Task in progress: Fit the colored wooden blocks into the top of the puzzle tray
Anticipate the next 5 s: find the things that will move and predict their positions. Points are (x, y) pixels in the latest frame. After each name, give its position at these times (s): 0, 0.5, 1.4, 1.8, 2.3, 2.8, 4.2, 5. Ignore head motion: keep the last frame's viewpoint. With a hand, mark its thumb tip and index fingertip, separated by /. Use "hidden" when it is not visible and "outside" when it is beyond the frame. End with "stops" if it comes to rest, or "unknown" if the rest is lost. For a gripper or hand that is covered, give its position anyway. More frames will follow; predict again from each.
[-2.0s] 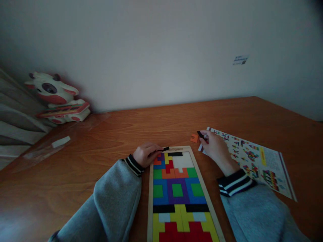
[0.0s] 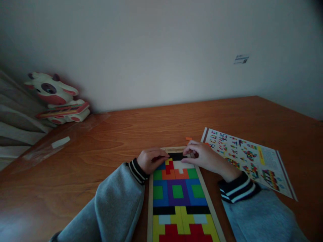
black bar block: (158, 159) (166, 148) (158, 144) (157, 144) (159, 145) (158, 138) (165, 143) (165, 143)
black bar block: (186, 156) (184, 144) (194, 139) stops
green square block: (192, 173) (192, 173) (192, 173) (190, 174) (192, 173) hidden (216, 148) (216, 148)
orange U-shaped block: (206, 148) (206, 148) (206, 148) (206, 148) (206, 148) (206, 148) (190, 168) (191, 172)
left hand: (166, 159)/(169, 158) (163, 152)/(165, 149) (155, 145)/(157, 143) (154, 146)/(156, 144) (155, 147)/(158, 145) (155, 140)/(157, 138) (161, 144)/(163, 144) (161, 145)/(163, 144)
right hand: (182, 161)/(185, 157) (189, 144)/(189, 147) (193, 179)/(192, 172) (191, 176)/(193, 174) (191, 175)/(192, 171) unknown

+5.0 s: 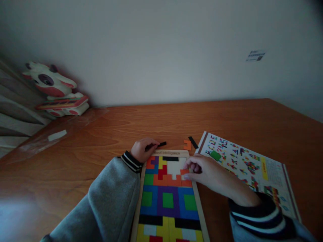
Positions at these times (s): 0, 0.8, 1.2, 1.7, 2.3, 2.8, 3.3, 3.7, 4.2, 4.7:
orange U-shaped block: (186, 177) (185, 171) (184, 168) (185, 167) (183, 159) (176, 170) (173, 169) (171, 168) (178, 167) (179, 166)
right hand: (184, 176)/(184, 172) (185, 178)/(184, 167) (189, 172)/(181, 163) (185, 175)/(184, 164) (182, 160)/(179, 154) (174, 166)/(173, 168) (173, 167)/(178, 166) (172, 164)/(177, 164) (177, 171)/(173, 166) (180, 172)/(179, 161)

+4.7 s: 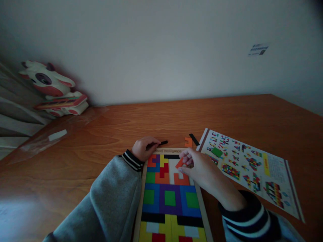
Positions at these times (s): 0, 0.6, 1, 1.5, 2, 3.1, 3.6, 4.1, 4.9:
orange U-shaped block: (180, 163) (181, 166) (182, 166) (184, 167) (184, 167) (173, 171) stops
orange U-shaped block: (181, 179) (184, 180) (185, 181) (187, 183) (187, 184) (187, 184) (187, 184) (186, 182) (186, 171)
right hand: (181, 169)/(180, 159) (183, 170)/(181, 166) (183, 171)/(184, 162) (188, 174)/(184, 162) (188, 176)/(184, 161) (174, 165)/(173, 164) (174, 169)/(180, 165) (184, 185)/(183, 179) (182, 172)/(178, 168)

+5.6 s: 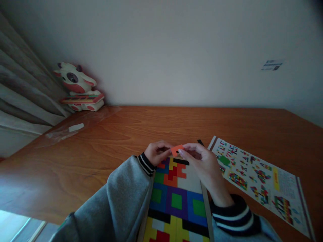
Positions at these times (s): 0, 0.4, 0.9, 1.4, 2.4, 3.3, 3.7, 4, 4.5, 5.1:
black bar block: (166, 149) (166, 148) (175, 153) (176, 153) (176, 153) (176, 153) (176, 152) (176, 153) (177, 153) (176, 151)
orange U-shaped block: (181, 171) (181, 171) (180, 168) (186, 170) (189, 172) (190, 172) (189, 174) stops
red stepped block: (173, 173) (173, 173) (173, 173) (173, 173) (180, 172) (180, 171) (180, 171) (184, 155) (179, 149) (176, 145)
right hand: (181, 150)/(184, 147) (180, 151)/(183, 149) (178, 172)/(186, 153) (174, 170)/(184, 160) (177, 177)/(179, 170) (178, 176)/(185, 168) (178, 174)/(182, 168) (181, 155)/(186, 156) (177, 159)/(185, 156) (174, 167)/(176, 164)

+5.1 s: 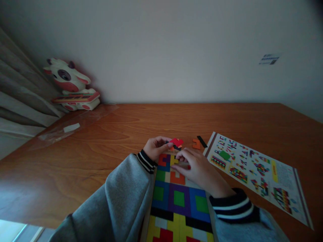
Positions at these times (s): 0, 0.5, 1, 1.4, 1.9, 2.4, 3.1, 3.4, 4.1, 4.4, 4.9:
orange U-shaped block: (177, 179) (177, 179) (178, 181) (179, 171) (180, 168) (181, 167) (179, 169) (182, 161) (189, 149) stops
yellow T-shaped block: (174, 161) (182, 146) (177, 144) stops
right hand: (175, 165)/(177, 161) (189, 144)/(186, 144) (173, 173)/(180, 166) (174, 178)/(177, 167) (178, 170)/(177, 166) (176, 171)/(175, 166) (174, 174)/(175, 167) (179, 163)/(180, 162) (179, 187)/(181, 153) (180, 187)/(182, 152) (177, 184)/(177, 153)

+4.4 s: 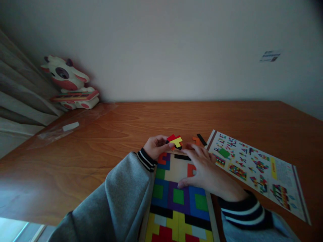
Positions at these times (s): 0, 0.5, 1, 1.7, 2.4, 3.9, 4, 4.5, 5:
black bar block: (179, 147) (179, 147) (179, 147) (180, 146) (180, 147) (153, 135) stops
orange U-shaped block: (188, 147) (187, 147) (186, 144) (195, 145) (200, 144) hidden hidden (195, 144) (195, 144)
red stepped block: (172, 138) (172, 138) (172, 137) (172, 138) (172, 138) (179, 136) (179, 136) (202, 144) (205, 150)
yellow T-shaped block: (177, 141) (177, 142) (176, 141) (177, 141) (176, 140) (161, 132) stops
left hand: (175, 145)/(173, 142) (175, 145)/(173, 142) (174, 145)/(172, 142) (174, 145)/(172, 142) (174, 144)/(171, 144) (159, 135)/(160, 132) (159, 135)/(160, 132) (178, 163)/(186, 160) (177, 161)/(181, 156)
right hand: (180, 185)/(181, 150) (176, 182)/(177, 152) (180, 157)/(181, 150) (197, 150)/(198, 148) (203, 148)/(202, 148) (176, 139)/(176, 132) (177, 140)/(177, 131) (198, 147)/(198, 139) (196, 151)/(194, 150)

